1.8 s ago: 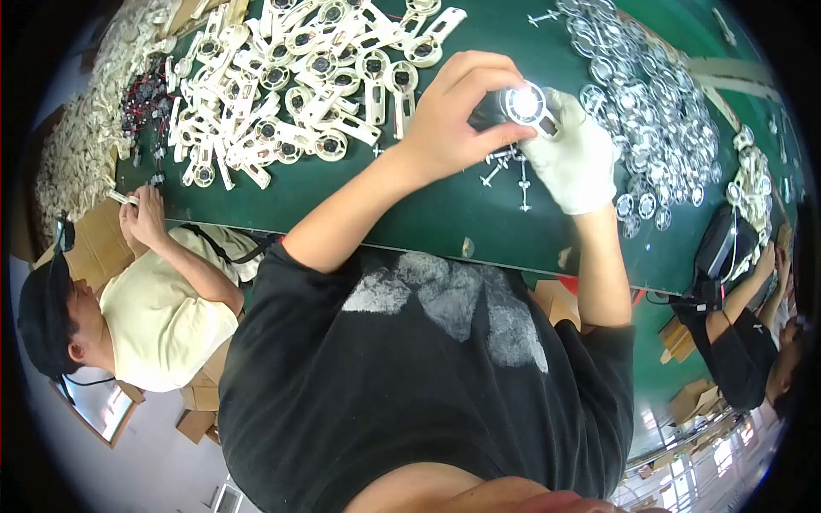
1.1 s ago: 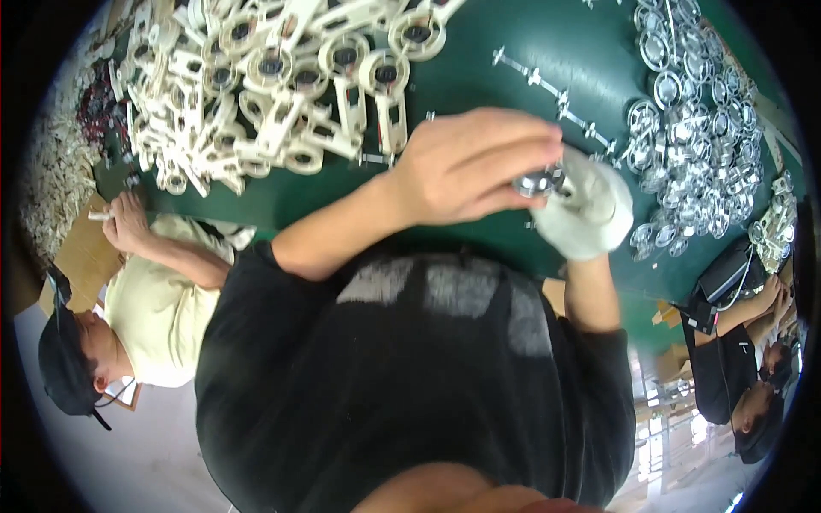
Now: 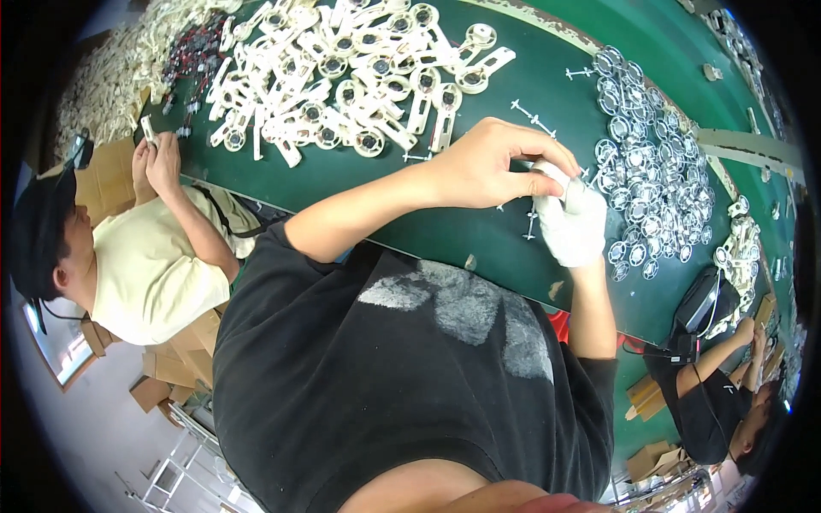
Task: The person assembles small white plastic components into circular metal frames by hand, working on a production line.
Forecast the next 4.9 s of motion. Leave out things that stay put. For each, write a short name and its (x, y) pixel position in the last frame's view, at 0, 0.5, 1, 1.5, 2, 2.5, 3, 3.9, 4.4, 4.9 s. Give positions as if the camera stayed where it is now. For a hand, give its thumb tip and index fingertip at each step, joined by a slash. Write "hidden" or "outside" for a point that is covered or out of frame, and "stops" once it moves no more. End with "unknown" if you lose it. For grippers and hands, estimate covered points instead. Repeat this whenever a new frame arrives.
white plastic fan housing: hidden hidden (558, 174) (685, 240) (641, 184) (702, 165) (564, 157) (554, 163) (546, 166) (553, 184)
round chrome grille: hidden hidden hidden hidden hidden hidden (550, 140) (503, 118) (516, 151) (543, 161)
pile of chrome grilles: (652, 173) (652, 173) (652, 173) (661, 182) (621, 157) (620, 175) (623, 154) stops
left hand: (552, 194)/(570, 176) outside (535, 173)/(563, 151) (638, 193)/(664, 165) (583, 181)/(603, 151) (601, 171)/(615, 166) (538, 162)/(567, 138) (518, 133)/(530, 113) (540, 170)/(547, 141) (549, 201)/(573, 139)
right hand: (530, 187)/(526, 167) (568, 153)/(569, 136) (550, 177)/(569, 137) (678, 232)/(686, 227) (633, 188)/(646, 171) (688, 162)/(689, 153) (557, 159)/(569, 149) (541, 169)/(558, 153) (536, 178)/(552, 153) (528, 192)/(543, 156)

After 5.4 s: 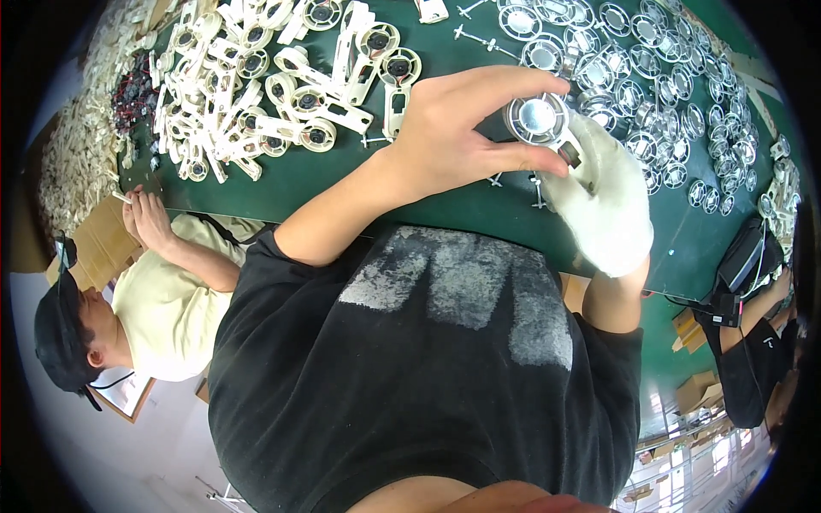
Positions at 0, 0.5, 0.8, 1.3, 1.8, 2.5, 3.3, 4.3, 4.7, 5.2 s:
white plastic fan housing: (559, 141) (527, 157) (535, 141) hidden hidden hidden hidden hidden hidden hidden
round chrome grille: (538, 117) (512, 154) (519, 142) hidden hidden hidden hidden hidden hidden hidden
white plastic fan housing: hidden hidden hidden hidden hidden (573, 101) (560, 74) (563, 79) (568, 109) (564, 120)
round chrome grille: hidden hidden hidden hidden hidden hidden (522, 24) (517, 27) (556, 96) (549, 103)
left hand: (551, 166)/(561, 88) (535, 203)/(581, 133) (549, 176)/(573, 133) unknown
right hand: (541, 165)/(543, 107) (516, 168)/(505, 149) (505, 160)/(529, 128) (547, 123)/(552, 83) (564, 119)/(564, 80) (544, 114)/(555, 74) (549, 75)/(567, 43) (563, 91)/(572, 60) (552, 111)/(567, 81) (558, 121)/(571, 87)

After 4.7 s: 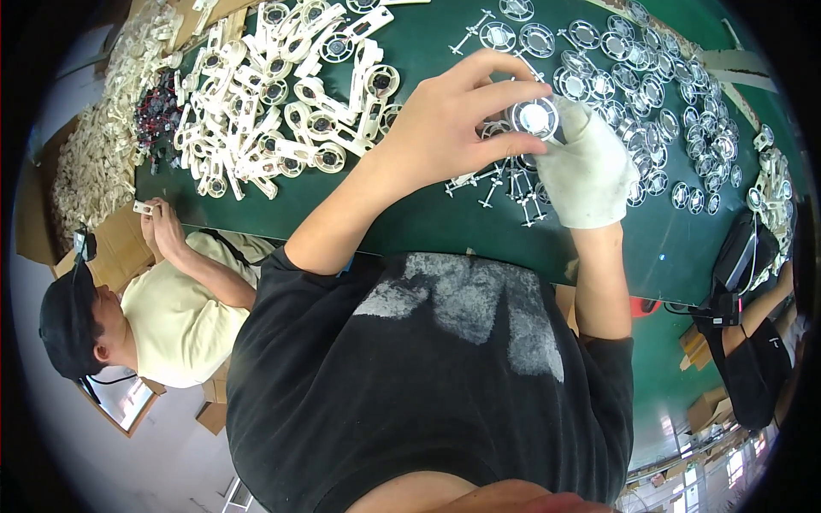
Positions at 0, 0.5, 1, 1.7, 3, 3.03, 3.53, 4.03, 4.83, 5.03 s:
white plastic fan housing: (546, 128) (544, 139) (541, 142) (526, 137) hidden hidden hidden hidden hidden hidden
round chrome grille: (532, 117) (529, 124) (538, 153) (514, 145) hidden hidden hidden hidden hidden hidden
white plastic fan housing: hidden hidden hidden hidden (585, 92) (586, 92) (543, 134) (540, 142) (522, 138) (524, 152)
round chrome grille: hidden hidden (499, 38) (499, 38) (502, 44) (503, 45) (523, 113) (512, 122) (522, 155) (508, 156)
left hand: (529, 135)/(547, 94) (529, 150)/(541, 97) (539, 189)/(567, 126) (531, 166)/(548, 130) (498, 71)/(519, 27) (496, 69)/(516, 30) (511, 99)/(542, 75) (509, 159)/(534, 90) (527, 193)/(562, 104) (539, 167)/(555, 143)
right hand: (533, 132)/(543, 104) (539, 141)/(548, 109) (504, 159)/(513, 137) (505, 167)/(515, 130) (569, 112)/(584, 97) (569, 112)/(584, 95) (535, 142)/(544, 121) (532, 154)/(535, 131) (504, 167)/(506, 154) (504, 172)/(525, 154)

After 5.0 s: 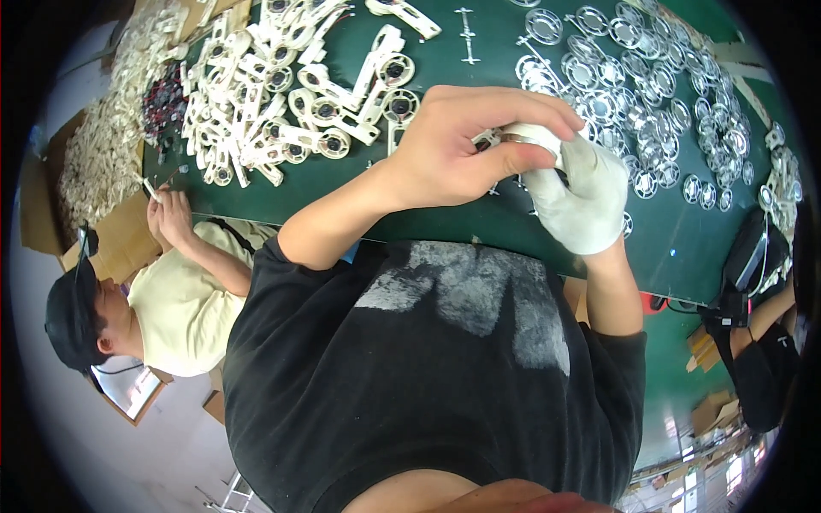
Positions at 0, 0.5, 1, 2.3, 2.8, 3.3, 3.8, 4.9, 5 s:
white plastic fan housing: hidden hidden hidden (506, 56) (603, 81) (578, 117) (561, 135) (545, 139) (551, 136)
round chrome grille: hidden outside outside outside outside (574, 79) (544, 111) (531, 142) (539, 139)
white plastic fan housing: (403, 13) (403, 13) (462, 3) (415, 30) stops
left hand: (548, 152)/(565, 128) outside (451, 10)/outside (506, 82)/(522, 43) (551, 1)/outside (554, 90)/(596, 40) (533, 142)/(571, 90) (548, 159)/(577, 126) (553, 162)/(579, 135)
right hand: (513, 158)/(535, 140) (559, 114)/(568, 75) (540, 115)/(561, 68) (551, 111)/(571, 65) (584, 89)/(603, 75) (561, 120)/(577, 98) (548, 135)/(560, 106) (520, 156)/(532, 129) (523, 156)/(533, 129)

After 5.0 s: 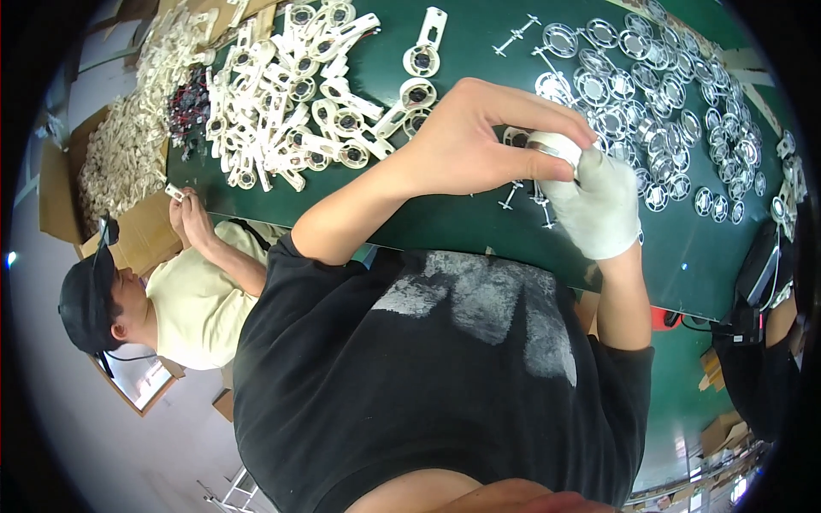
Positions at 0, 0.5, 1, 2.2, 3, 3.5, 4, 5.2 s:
white plastic fan housing: (426, 45) (426, 45) (530, 74) (567, 145) (557, 120) hidden hidden hidden
white plastic fan housing: (511, 141) (511, 141) (511, 141) (511, 141) (511, 141) (511, 141) (570, 120) (568, 151)
left hand: (557, 173)/(582, 146) outside (506, 73)/(526, 51) (539, 159)/(550, 130) (550, 115)/(559, 95) (527, 87)/(508, 68) (570, 137)/(558, 87) (553, 160)/(558, 107)
right hand: (530, 168)/(539, 140) (568, 116)/(595, 72) (564, 115)/(579, 67) (553, 151)/(563, 127) (535, 141)/(544, 124) (602, 113)/(598, 94) (547, 132)/(570, 87) (556, 161)/(572, 148)

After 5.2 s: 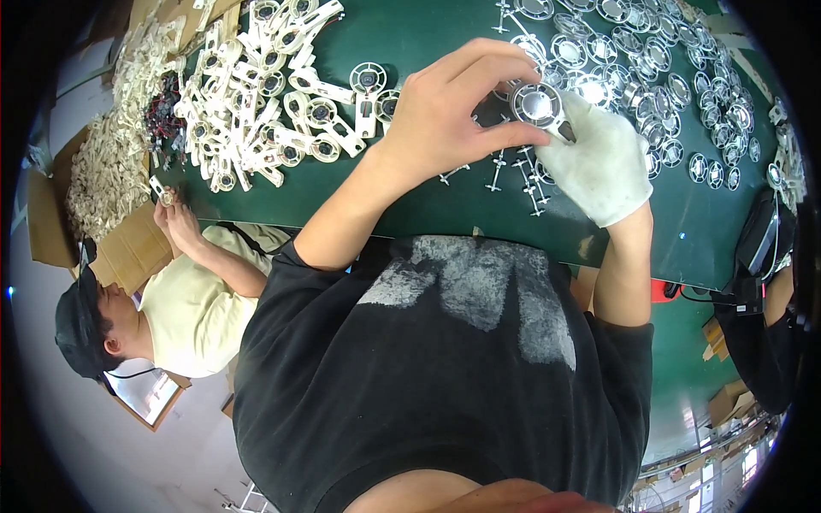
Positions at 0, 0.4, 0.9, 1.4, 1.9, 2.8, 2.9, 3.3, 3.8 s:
round chrome grille: (535, 103) (532, 113) (522, 128) hidden hidden hidden hidden hidden hidden
white plastic fan housing: (367, 92) (367, 92) (367, 92) (367, 92) (365, 93) (666, 63) (656, 61) (549, 125) (542, 133)
round chrome grille: hidden hidden hidden hidden hidden (563, 154) (561, 151) (527, 103) (517, 114)
left hand: (538, 131)/(538, 74) (529, 140)/(533, 83) (543, 151)/(563, 111) outside (368, 85)/(364, 60) (560, 175)/(563, 134) (557, 166)/(559, 139) (525, 104)/(533, 68) (517, 153)/(526, 84)
right hand: (541, 132)/(558, 118) (533, 134)/(538, 119) (504, 146)/(523, 115) (554, 99)/(564, 58) (556, 94)/(561, 57) (633, 74)/(635, 62) (620, 75)/(622, 65) (533, 124)/(548, 109) (529, 141)/(536, 115)

